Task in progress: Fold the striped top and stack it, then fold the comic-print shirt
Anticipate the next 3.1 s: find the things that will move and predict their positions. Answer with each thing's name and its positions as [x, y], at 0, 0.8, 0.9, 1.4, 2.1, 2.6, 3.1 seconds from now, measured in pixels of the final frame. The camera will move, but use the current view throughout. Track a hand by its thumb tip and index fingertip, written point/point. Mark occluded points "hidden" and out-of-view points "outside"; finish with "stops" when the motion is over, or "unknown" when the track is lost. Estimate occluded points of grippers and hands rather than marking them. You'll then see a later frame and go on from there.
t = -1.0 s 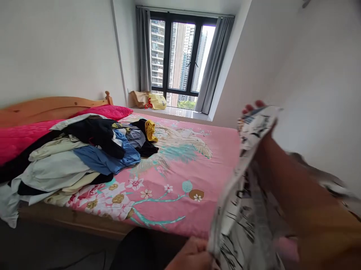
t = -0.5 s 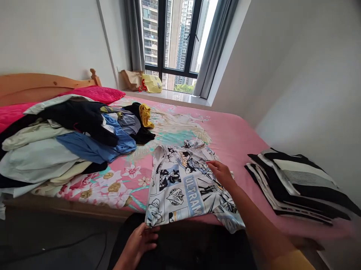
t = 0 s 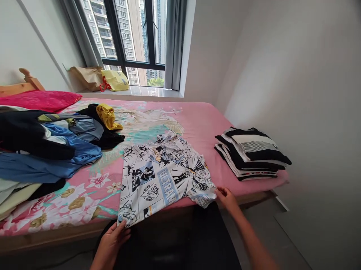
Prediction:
white comic-print shirt: [162, 175] [165, 177] [165, 176] [164, 175] [165, 174] [164, 175] [166, 187]
left hand: [128, 222]/[125, 219] [128, 221]/[124, 223] [128, 221]/[125, 223] [127, 222]/[124, 222] [125, 223]/[124, 221] [129, 222]/[125, 221] [119, 232]/[117, 230]
right hand: [217, 191]/[217, 188] [218, 199]/[219, 195] [219, 198]/[219, 190] [218, 191]/[220, 181] [218, 193]/[219, 193] [221, 200]/[219, 200] [219, 221]/[215, 219]

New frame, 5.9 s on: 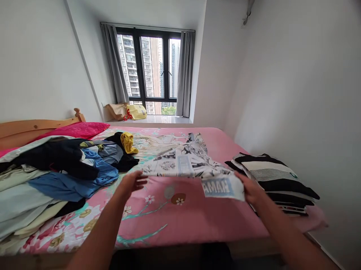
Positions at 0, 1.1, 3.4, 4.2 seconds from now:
white comic-print shirt: [186, 164] [187, 190] [178, 198] [178, 198]
left hand: [143, 171]/[144, 173] [152, 215]/[145, 225] [147, 209]/[149, 206] [145, 214]/[144, 203]

